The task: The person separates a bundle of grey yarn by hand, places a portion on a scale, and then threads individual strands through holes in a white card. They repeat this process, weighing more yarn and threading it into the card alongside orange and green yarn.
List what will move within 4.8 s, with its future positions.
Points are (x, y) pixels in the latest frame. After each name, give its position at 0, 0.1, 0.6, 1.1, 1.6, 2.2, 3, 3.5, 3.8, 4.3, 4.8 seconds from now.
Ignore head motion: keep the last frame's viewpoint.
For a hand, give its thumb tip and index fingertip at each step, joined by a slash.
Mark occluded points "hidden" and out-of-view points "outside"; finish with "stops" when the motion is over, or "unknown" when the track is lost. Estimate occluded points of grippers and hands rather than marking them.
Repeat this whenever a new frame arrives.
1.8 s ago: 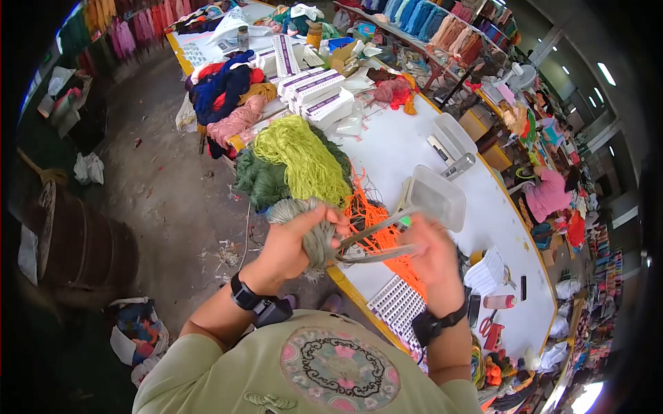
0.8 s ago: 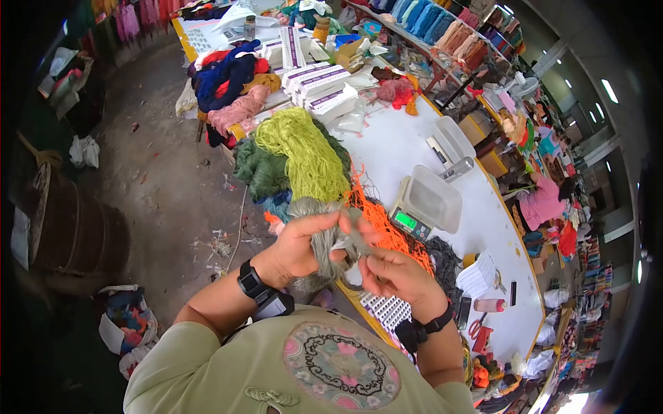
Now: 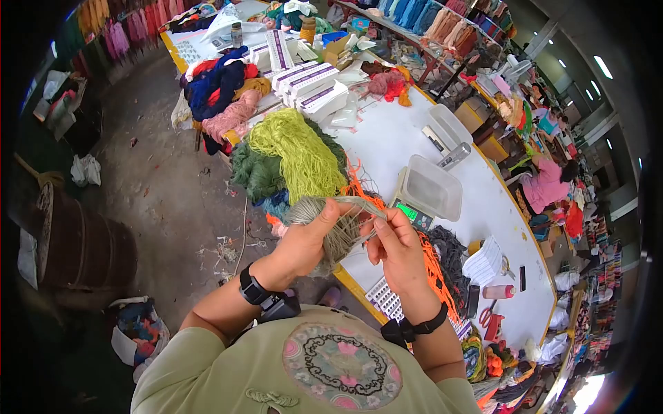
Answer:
large grey yarn bundle: (324, 223) (330, 223) (342, 220) (337, 214) (340, 214) (345, 218) (272, 213) (188, 180) (287, 195) (350, 244) (357, 234)
small bunch of grey yarn: hidden hidden hidden hidden hidden hidden (435, 276) (453, 283) (500, 203) (428, 185) (431, 189)
left hand: (331, 201)/(363, 212) (337, 204)/(364, 213) (353, 209)/(380, 220) (357, 209)/(372, 211) (366, 215)/(379, 215) (376, 240)/(382, 225) (172, 143)/(185, 145) (154, 148)/(167, 147) (245, 157)/(266, 166) (318, 213)/(330, 235) (350, 218)/(355, 238)
right hand: (376, 224)/(373, 224) (367, 229)/(366, 224) (377, 225)/(369, 215) (373, 221)/(365, 212) (376, 220)/(367, 214) (403, 215)/(394, 217) (486, 275)/(485, 280) (503, 266)/(499, 268) (558, 197)/(554, 194) (450, 185)/(453, 189) (438, 234)/(443, 222)

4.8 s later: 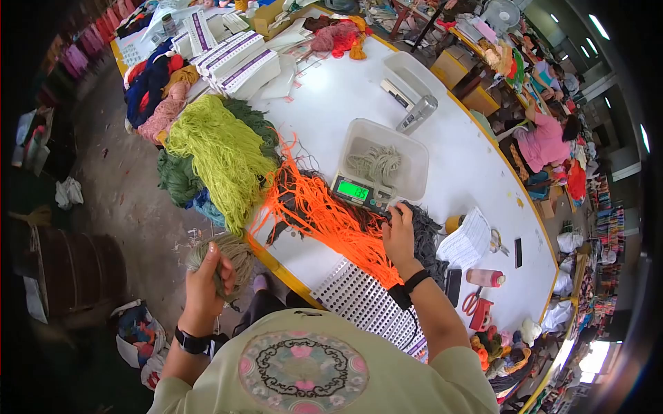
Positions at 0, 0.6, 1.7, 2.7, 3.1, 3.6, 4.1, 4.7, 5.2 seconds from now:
large grey yarn bundle: (223, 261) (223, 279) (149, 264) (145, 279) (146, 272) (155, 246) (161, 238) (175, 237) (192, 243)
small bunch of grey yarn: (375, 165) (375, 165) (256, 220) hidden hidden hidden hidden hidden hidden
left hand: (210, 243)/(223, 266) (207, 259)/(220, 279) (166, 264)/(183, 259) (122, 264)/(143, 291) (122, 281)/(196, 269) (155, 240)/(189, 231) (154, 232)/(196, 224) (198, 255)/(203, 237) (215, 259)/(222, 242)
right hand: (386, 224)/(392, 207) (382, 210)/(384, 195) (182, 278)/(179, 267) (202, 296)/(206, 295) (171, 287)/(168, 271) (177, 254)/(177, 244) (186, 248)/(188, 237) (208, 247)/(213, 252) (217, 269)/(218, 248)

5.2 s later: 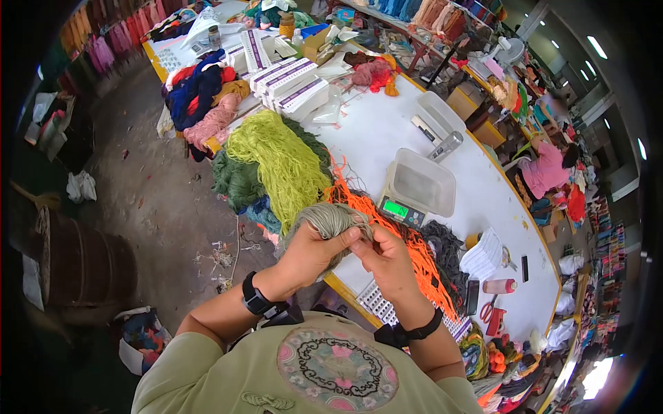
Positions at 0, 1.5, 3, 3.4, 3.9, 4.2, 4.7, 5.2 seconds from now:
large grey yarn bundle: (328, 221) (186, 209) (338, 261) (363, 263) (329, 290) (313, 305) (307, 314) (326, 288)
small bunch of grey yarn: hidden (416, 287) (429, 193) stops
left hand: (357, 232)/(361, 220) (91, 163)/(97, 158) (332, 255)/(340, 263) (381, 264)/(389, 252) (347, 294)/(366, 274) (323, 304)/(349, 291) (323, 314)/(341, 299) (344, 285)/(353, 279)
right hand: (352, 243)/(350, 227) (496, 293)/(493, 295) (432, 235)/(440, 221) (377, 272)/(375, 264) (348, 297)/(351, 296) (344, 309)/(347, 303) (343, 319)/(342, 319) (364, 291)/(358, 297)

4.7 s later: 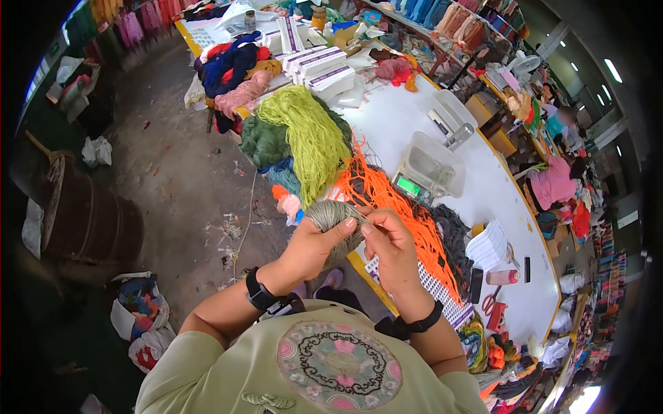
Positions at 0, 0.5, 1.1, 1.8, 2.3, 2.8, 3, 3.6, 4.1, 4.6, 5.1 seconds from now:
large grey yarn bundle: (333, 219) (352, 200) (275, 250) (252, 247) (307, 228) (305, 212) (331, 182) (306, 172) (302, 174) (312, 173) (315, 169)
small bunch of grey yarn: (440, 174) (440, 174) (440, 174) (440, 174) (440, 174) (439, 174) (423, 164) hidden hidden hidden hidden
left hand: (350, 216)/(365, 209) (370, 197)/(376, 196) (217, 240)/(219, 245) (219, 228)/(223, 232) (268, 211)/(273, 217) (292, 196)/(310, 202) (322, 170)/(345, 180) (276, 150)/(333, 152) (324, 188)/(331, 161) (328, 188)/(338, 165) (339, 184)/(344, 175)
right hand: (366, 227)/(365, 228) (386, 208)/(380, 215) (519, 113)/(514, 113) (446, 189)/(445, 188) (443, 202)/(445, 192) (431, 191)/(435, 188) (407, 161)/(407, 165) (346, 178)/(345, 172) (333, 192)/(341, 190) (351, 186)/(348, 185) (369, 173)/(369, 177)

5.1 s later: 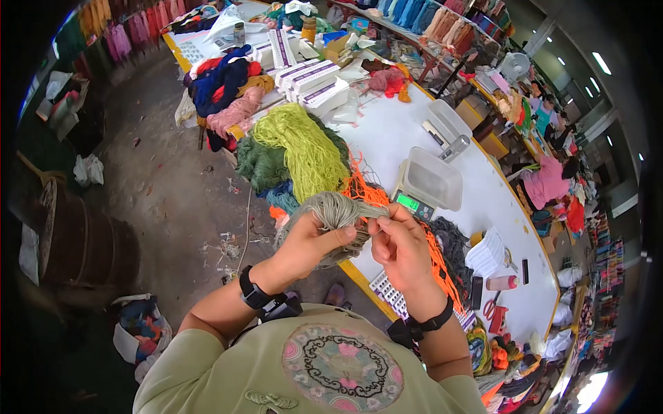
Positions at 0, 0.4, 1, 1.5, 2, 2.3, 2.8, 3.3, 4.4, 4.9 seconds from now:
large grey yarn bundle: (329, 214) (335, 223) (228, 212) (166, 199) (292, 214) (334, 235) (349, 239) (384, 240) (372, 236) (358, 220)
small bunch of grey yarn: hidden hidden (426, 271) (449, 277) (506, 183) (491, 162) (444, 186) stops
left hand: (354, 230)/(358, 219) (338, 216)/(348, 220) (131, 161)/(137, 159) (95, 163)/(101, 155) (265, 201)/(271, 202) (312, 232)/(315, 235) (354, 241)/(357, 246) (390, 238)/(391, 243) (377, 236)/(378, 238) (362, 210)/(368, 214)
right hand: (384, 217)/(384, 221) (392, 208)/(387, 217) (489, 270)/(488, 277) (506, 269)/(504, 275) (574, 164)/(571, 163) (535, 130)/(533, 131) (441, 214)/(448, 203) (597, 243)/(606, 238) (441, 220)/(444, 210) (417, 200)/(415, 199)

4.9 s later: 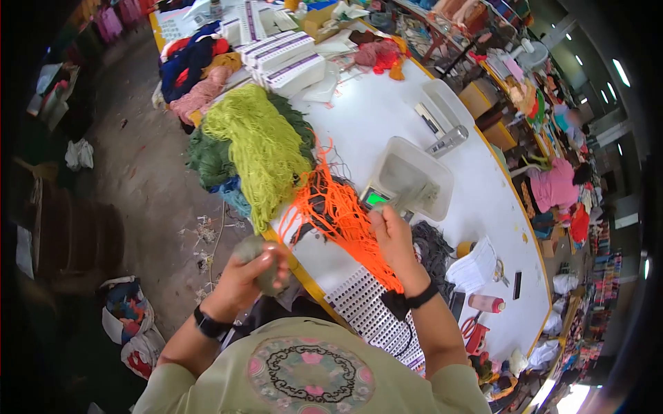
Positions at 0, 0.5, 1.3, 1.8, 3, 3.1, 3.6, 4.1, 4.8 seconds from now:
large grey yarn bundle: (259, 261) (203, 242) (172, 260) (174, 269) (194, 277) (189, 278) (201, 270) (208, 260) (216, 261)
small bunch of grey yarn: (412, 197) (229, 236) (205, 263) (247, 291) hidden hidden hidden hidden hidden
left hand: (264, 250)/(278, 250) (225, 250)/(245, 248) (190, 271)/(199, 277) (148, 270)/(158, 276) (177, 290)/(244, 265) (180, 286)/(237, 262) (214, 283)/(241, 262) (231, 280)/(244, 272) (235, 286)/(247, 277)
right hand: (372, 218)/(372, 216) (238, 262)/(236, 260) (212, 281)/(213, 275) (330, 265)/(319, 271) (224, 303)/(229, 295) (219, 307)/(223, 299) (234, 293)/(236, 286) (253, 283)/(254, 279) (254, 291)/(257, 293)

